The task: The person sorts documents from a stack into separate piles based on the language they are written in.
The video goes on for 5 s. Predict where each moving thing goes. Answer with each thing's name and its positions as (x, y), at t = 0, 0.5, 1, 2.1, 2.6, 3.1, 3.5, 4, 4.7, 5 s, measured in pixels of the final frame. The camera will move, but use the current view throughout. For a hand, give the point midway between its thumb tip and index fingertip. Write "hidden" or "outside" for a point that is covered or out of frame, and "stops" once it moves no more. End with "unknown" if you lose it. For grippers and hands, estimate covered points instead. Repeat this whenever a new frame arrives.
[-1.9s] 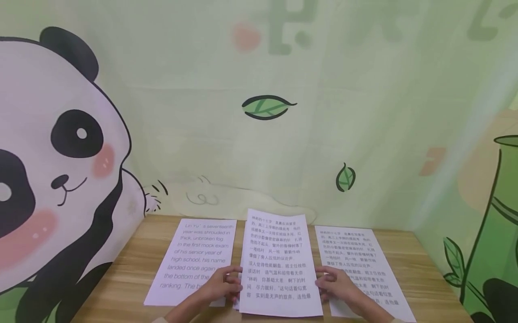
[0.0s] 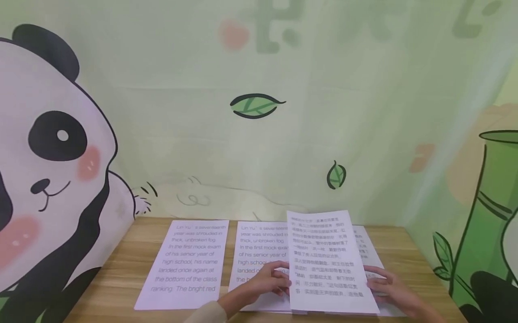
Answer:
white sheet with Chinese text: (328, 260) (347, 265) stops
left hand: (286, 267) (307, 267) (315, 271) (303, 264) (281, 261) (247, 261) (230, 263) stops

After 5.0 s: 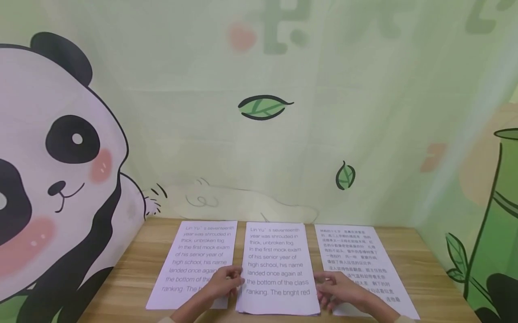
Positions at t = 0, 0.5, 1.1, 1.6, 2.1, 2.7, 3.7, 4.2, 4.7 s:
white sheet with English text: (278, 266) (278, 266) (280, 265) (279, 260) (271, 257) (249, 261) (218, 264) (204, 262) (199, 264)
left hand: (242, 265) (244, 268) (244, 270) (242, 268) (233, 267) (212, 270) (183, 271) (171, 269) (167, 266)
right hand: (308, 272) (308, 275) (309, 277) (309, 274) (302, 270) (280, 272) (250, 272) (236, 270) (229, 268)

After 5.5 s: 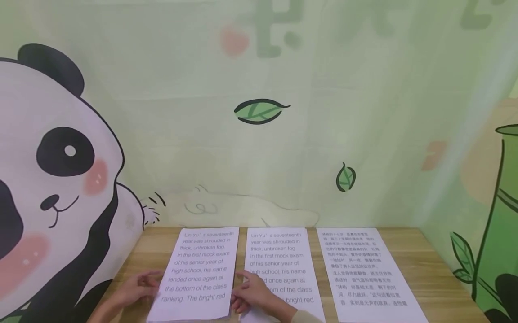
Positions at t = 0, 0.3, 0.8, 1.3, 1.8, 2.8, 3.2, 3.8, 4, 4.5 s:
white sheet with English text: (201, 273) (198, 288) stops
white sheet with English text: (281, 272) (281, 272) (281, 272) (281, 272) (281, 272) (285, 283) (285, 280) (285, 279) (283, 280) (281, 285)
left hand: (165, 271) (175, 269) (211, 273) (236, 279) (244, 278) (248, 272) (247, 273) (243, 275) (242, 275) (242, 279)
right hand: (233, 273) (245, 272) (276, 272) (302, 269) (310, 272) (309, 270) (308, 272) (309, 273) (307, 272) (306, 276)

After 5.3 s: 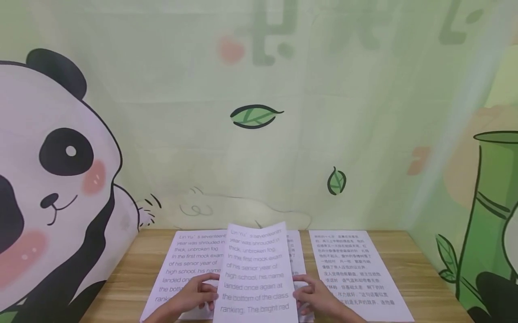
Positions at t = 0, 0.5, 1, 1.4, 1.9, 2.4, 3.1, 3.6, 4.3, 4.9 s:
white sheet with English text: (256, 274) (236, 274) (217, 271) (205, 274) (198, 279) (194, 275) stops
left hand: (221, 276) (201, 277) (183, 275) (172, 277) (166, 279) (163, 274) (162, 270) (187, 268) (231, 275) (243, 276)
right hand: (287, 276) (268, 276) (249, 274) (237, 276) (230, 278) (225, 272) (228, 270) (249, 269) (295, 269) (301, 273)

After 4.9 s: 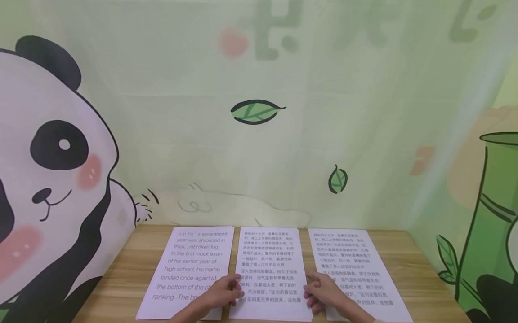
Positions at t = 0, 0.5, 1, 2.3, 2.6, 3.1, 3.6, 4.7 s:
white sheet with Chinese text: (270, 270) (270, 270) (270, 270) (270, 273) (272, 273) (278, 269) (291, 266) (338, 268)
left hand: (241, 274) (235, 272) (235, 271) (236, 278) (235, 278) (240, 274) (253, 273) (299, 273)
right hand: (300, 271) (299, 272) (299, 271) (298, 279) (300, 278) (308, 273) (320, 271) (366, 272)

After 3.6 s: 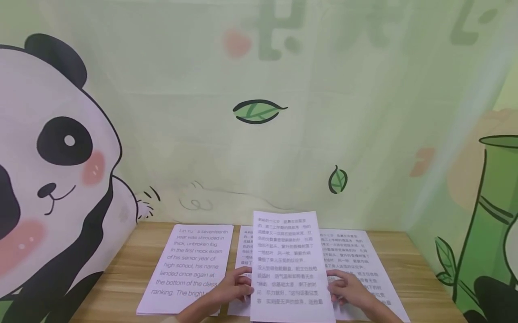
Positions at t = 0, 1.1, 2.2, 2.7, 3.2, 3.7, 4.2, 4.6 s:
white sheet with Chinese text: (290, 265) (336, 267) (354, 274) stops
left hand: (253, 271) (298, 272) (317, 276) (308, 270) (268, 262) (232, 264) (230, 268) (233, 269)
right hand: (319, 271) (365, 273) (380, 275) (384, 272) (364, 269) (329, 269) (307, 270) (302, 271)

